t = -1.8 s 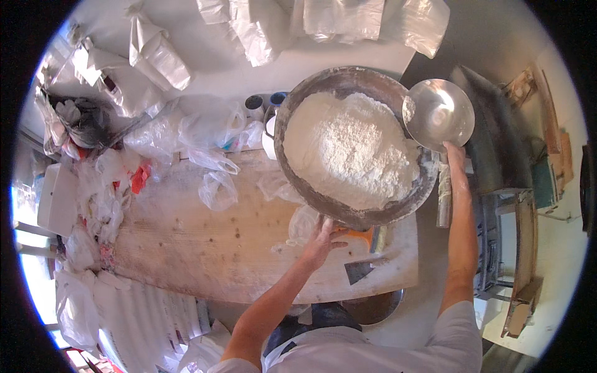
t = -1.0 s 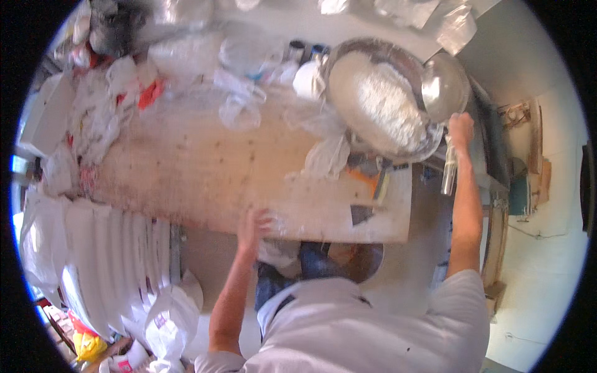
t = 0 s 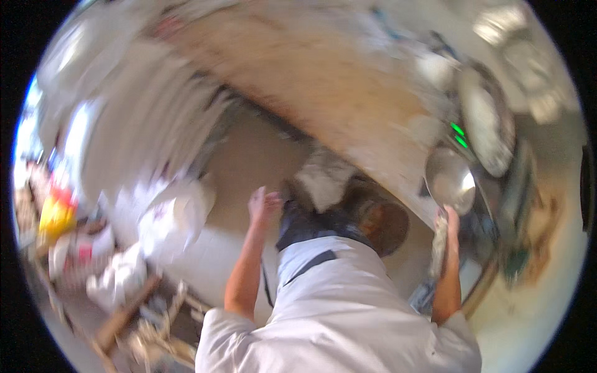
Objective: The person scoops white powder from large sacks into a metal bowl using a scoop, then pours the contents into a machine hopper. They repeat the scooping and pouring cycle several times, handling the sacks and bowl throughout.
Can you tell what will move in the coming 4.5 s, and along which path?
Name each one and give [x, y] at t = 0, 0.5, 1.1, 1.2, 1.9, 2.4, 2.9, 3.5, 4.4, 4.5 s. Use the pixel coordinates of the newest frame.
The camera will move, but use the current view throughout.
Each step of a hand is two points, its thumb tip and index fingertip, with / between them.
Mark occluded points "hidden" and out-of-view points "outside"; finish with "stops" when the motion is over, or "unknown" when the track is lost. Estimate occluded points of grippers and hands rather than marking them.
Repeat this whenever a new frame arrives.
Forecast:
metal scoop with long handle: [450, 185] [275, 181] [226, 219] [237, 221] [201, 234] [279, 217] [528, 151] [537, 154] [541, 168] [540, 168]
left hand: [262, 189]/[266, 190] [252, 246]/[251, 244] [268, 314]/[270, 311] [275, 317]/[278, 314] [246, 296]/[247, 292] [245, 287]/[245, 285] [260, 257]/[257, 253] [266, 270]/[263, 266] stops
right hand: [445, 206]/[439, 213] [311, 185]/[310, 188] [223, 222]/[226, 217] [224, 224]/[226, 219] [231, 225]/[230, 224] [329, 246]/[326, 242] [517, 186]/[515, 187] [528, 156]/[525, 158] [536, 176]/[533, 180] [535, 176]/[533, 180]

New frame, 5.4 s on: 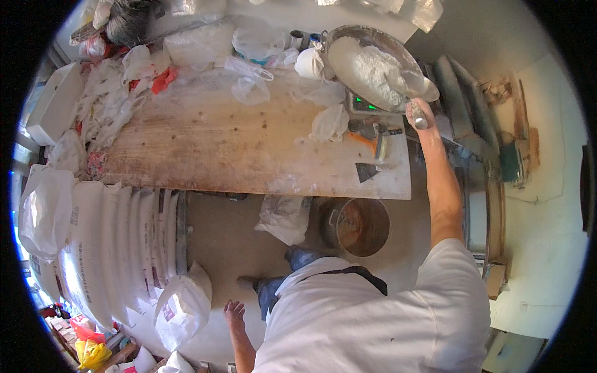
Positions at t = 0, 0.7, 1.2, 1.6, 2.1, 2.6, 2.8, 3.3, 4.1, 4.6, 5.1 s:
metal scoop with long handle: [419, 90] [342, 37] [186, 169] [166, 313] [162, 270] [432, 96] [456, 83] [439, 72] [437, 282] [407, 277] [411, 245]
large metal basin of flour: [373, 70] [373, 70] [373, 70] [373, 70] [373, 70] [373, 70] [373, 70] [369, 74] [377, 231] [362, 246] [365, 227]
left hand: [230, 303]/[230, 300] [236, 314]/[237, 310] [255, 323]/[255, 318] [264, 334]/[264, 331] [230, 332]/[232, 328] [217, 180]/[219, 176] [272, 86]/[267, 84] [304, 38]/[303, 41] [367, 176]/[360, 178] [330, 212]/[326, 213] [323, 198]/[320, 198]
right hand: [414, 98]/[414, 102] [363, 69]/[355, 71] [241, 193]/[240, 188] [193, 295]/[181, 292] [209, 275]/[204, 266] [406, 131]/[402, 132] [436, 96]/[432, 96] [424, 86]/[421, 87] [407, 287]/[405, 289] [385, 282]/[382, 282] [390, 256]/[389, 256]

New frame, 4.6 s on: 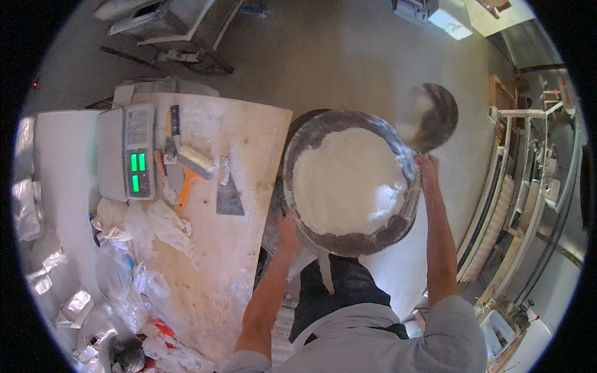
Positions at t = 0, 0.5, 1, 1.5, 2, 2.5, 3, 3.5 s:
metal scoop with long handle: [426, 119] [383, 82] [352, 154] [321, 148] [321, 154] [319, 166] [331, 156] [372, 136]
large metal basin of flour: [350, 183] [328, 152] stops
left hand: [290, 211]/[290, 210] [273, 197]/[274, 195] [282, 232]/[278, 229] [289, 256]/[284, 252] [295, 256]/[291, 252] [293, 272]/[290, 266] [286, 280]/[284, 275] [294, 272]/[291, 266]
right hand: [415, 158]/[414, 159] [385, 122]/[384, 122] [388, 154]/[390, 149] [347, 140]/[349, 137] [348, 153]/[348, 149] [349, 176]/[352, 172] [341, 185]/[343, 190] [380, 149]/[383, 148]

